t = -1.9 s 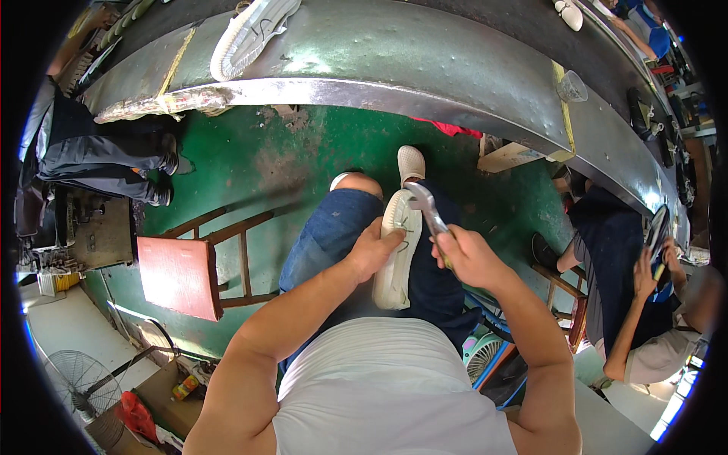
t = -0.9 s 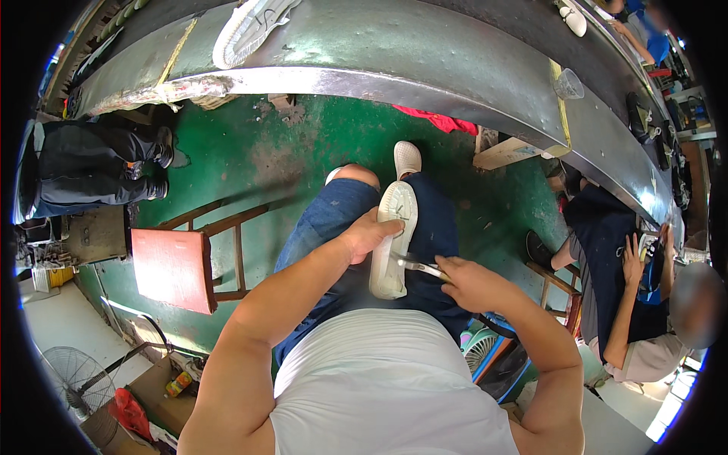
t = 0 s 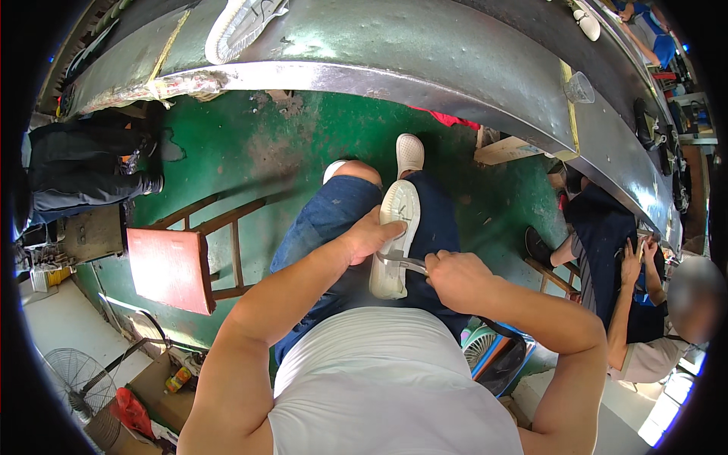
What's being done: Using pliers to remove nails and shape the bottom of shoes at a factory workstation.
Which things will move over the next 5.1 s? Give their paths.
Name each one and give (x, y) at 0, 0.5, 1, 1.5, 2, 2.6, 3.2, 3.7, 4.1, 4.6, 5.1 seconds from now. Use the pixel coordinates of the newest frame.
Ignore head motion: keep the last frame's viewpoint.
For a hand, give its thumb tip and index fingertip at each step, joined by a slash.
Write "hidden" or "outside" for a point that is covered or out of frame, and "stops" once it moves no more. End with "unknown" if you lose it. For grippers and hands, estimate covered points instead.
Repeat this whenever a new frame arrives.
metal lasting pliers: (412, 265) (419, 278) (415, 279) (420, 279) (421, 299) (428, 256) (447, 257) (440, 238) (439, 233) (437, 233) (443, 241)
white and olive shoe: (394, 240) (395, 243) (396, 241) (394, 241) (395, 243) (398, 246) (393, 224) outside outside outside outside
white and olive shoe: (241, 24) (241, 24) (241, 24) (241, 24) (241, 24) (241, 24) (241, 24) (241, 24) (241, 24) (231, 41) (366, 234)
left hand: (406, 227)/(403, 215) (403, 251)/(397, 209) (400, 246)/(391, 208) (400, 246)/(382, 206) (401, 263)/(381, 208) (400, 288)/(375, 223) (389, 202)/(399, 200) outside outside outside (374, 204)/(374, 170)
right hand: (437, 282)/(439, 266) (423, 296)/(427, 290) (434, 298)/(435, 286) (425, 299)/(431, 294) (431, 315)/(440, 309) (426, 275)/(431, 279) (450, 260)/(436, 269) (446, 239)/(428, 253) (446, 235)/(427, 250) (445, 233)/(425, 249) (435, 259)/(429, 257)

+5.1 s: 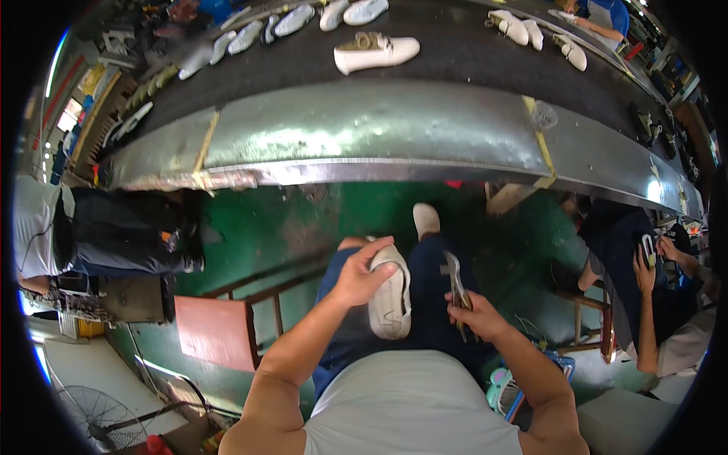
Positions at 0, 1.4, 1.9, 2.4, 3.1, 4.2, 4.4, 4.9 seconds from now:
metal lasting pliers: (457, 289) (419, 296) (421, 280) (432, 279) (446, 313) (434, 284) (445, 288) (432, 269)
white and olive shoe: (389, 292) (397, 305) (400, 303) (406, 296) (424, 294) (423, 285) stops
left hand: (390, 265)/(386, 238) (389, 269)/(390, 251) (390, 284)/(392, 253) (392, 306)/(391, 272) (415, 331)/(408, 286) (402, 286)/(402, 274) (415, 294)/(409, 268) (417, 301)/(417, 275)
right hand: (452, 306)/(447, 305) (430, 315)/(437, 309) (425, 294)/(435, 295) (422, 306)/(433, 295) (462, 327)/(459, 309) (450, 297)/(452, 278) (451, 301)/(456, 293) (438, 282)/(450, 283)

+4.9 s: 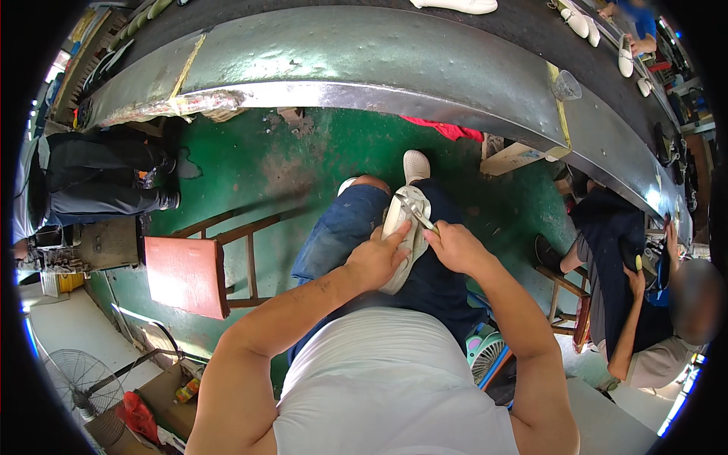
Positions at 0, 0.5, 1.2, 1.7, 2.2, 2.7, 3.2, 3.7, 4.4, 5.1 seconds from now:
metal lasting pliers: (420, 218) (414, 255) (458, 254) (434, 262) (438, 257) (444, 256) (422, 247) (424, 253) (426, 217) (424, 268)
white and olive shoe: (404, 238) (402, 241) (396, 244) (396, 246) (409, 243) (414, 248) (399, 246) stops
left hand: (400, 251)/(402, 222) (397, 262)/(386, 230) (427, 195)/(417, 193) (384, 224)/(382, 224) (403, 220)/(399, 218) (413, 238)/(405, 239) (392, 220)/(405, 220) (407, 222)/(407, 216) (414, 228)/(404, 221) (419, 230)/(411, 224)
right hand: (425, 233)/(438, 237) (423, 271)/(434, 274) (449, 278)/(446, 267) (436, 287)/(439, 287) (440, 281)/(444, 283) (451, 283)/(452, 281) (426, 263)/(435, 264) (420, 270)/(421, 282) (433, 232)/(446, 239) (442, 284)/(442, 261)

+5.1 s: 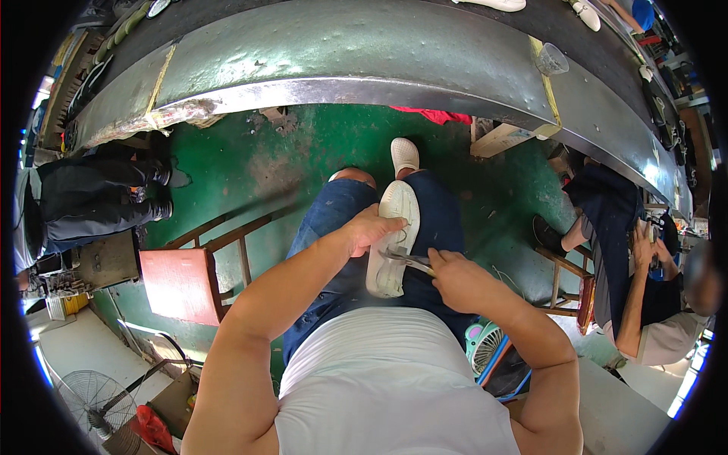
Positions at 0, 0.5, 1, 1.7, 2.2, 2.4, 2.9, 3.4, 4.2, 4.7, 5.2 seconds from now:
metal lasting pliers: (414, 262) (418, 272) (431, 290) (425, 246) (448, 233) (453, 235) (447, 227) (446, 191) (441, 188) (439, 187) (435, 220)
white and olive shoe: (392, 240) (393, 243) (398, 239) (398, 240) (388, 229) (375, 174) outside outside stops
black shoe with white insole: hidden hidden hidden hidden outside outside outside outside outside (269, 20) (268, 40)
black shoe with white insole: hidden hidden hidden hidden outside outside outside outside outside (237, 15) (227, 29)
left hand: (407, 222)/(400, 216) (402, 241)/(392, 218) (398, 250)/(372, 207) (396, 284)/(369, 218) (393, 210)/(383, 203) (383, 157)/(377, 139) outside outside outside (233, 35)/(216, 52) (295, 10)/outside
right hand: (434, 277)/(433, 253) (430, 289)/(437, 284) (437, 305)/(445, 308) (432, 265)/(438, 267) (451, 240)/(441, 253) (456, 241)/(445, 253) (453, 234)/(440, 248) (452, 188)/(439, 205) (447, 167)/(438, 185) (445, 186)/(431, 204) (440, 224)/(427, 239)

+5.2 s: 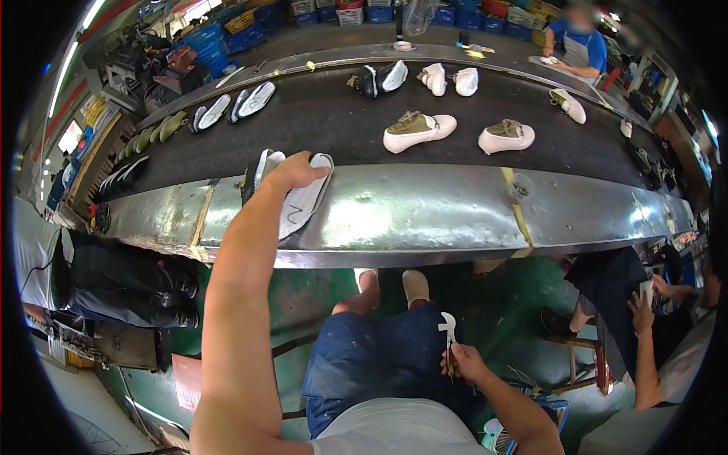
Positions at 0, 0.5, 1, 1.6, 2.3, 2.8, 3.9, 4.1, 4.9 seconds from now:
metal lasting pliers: (449, 341) (450, 358) (426, 368) (424, 354) (431, 343) (445, 343) (434, 376) (429, 380) (449, 363)
black shoe with white insole: (303, 196) (397, 363) (400, 371) (401, 369) (411, 365) (413, 357) (428, 358) (420, 362) (427, 356)
left hand: (324, 173)/(305, 151) (401, 346)/(394, 316) (395, 347)/(394, 322) (392, 343)/(397, 321) (412, 341)/(411, 317) (395, 364)/(401, 340) (413, 390)/(404, 351) (404, 368)/(408, 355) (416, 368)/(420, 345)
right hand: (454, 343)/(444, 356) (445, 375)/(444, 371) (428, 387)/(420, 383) (427, 368)/(431, 357) (435, 363)/(442, 362) (426, 368)/(442, 354) (459, 383)/(454, 367) (444, 392)/(450, 386) (459, 374)/(466, 370)

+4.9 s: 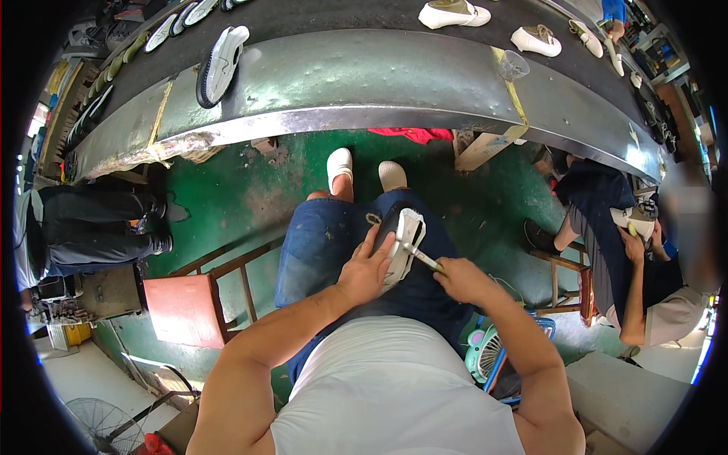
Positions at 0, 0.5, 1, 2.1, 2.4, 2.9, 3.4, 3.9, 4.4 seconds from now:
metal lasting pliers: (423, 257) (411, 233) (412, 251) (416, 270) (397, 262) (408, 246) (414, 259) (394, 242) (428, 243)
black shoe with white insole: (398, 247) (394, 247) (385, 252) (398, 258) (381, 255) (389, 250) (388, 254) (389, 254) (379, 249)
left hand: (386, 262)/(389, 233) (387, 263)/(396, 234) (374, 288)/(363, 239) (384, 267)/(381, 266) (366, 252)/(366, 237) (382, 249)/(369, 224) (381, 254)/(383, 224) (385, 259)/(360, 229) (372, 274)/(363, 239)
right hand: (435, 270)/(443, 266) (415, 250)/(426, 250) (418, 269)/(422, 272) (430, 288)/(427, 270) (410, 282)/(418, 277) (420, 263)/(423, 251) (416, 271)/(415, 282) (402, 255)/(415, 256) (433, 259)/(441, 260)

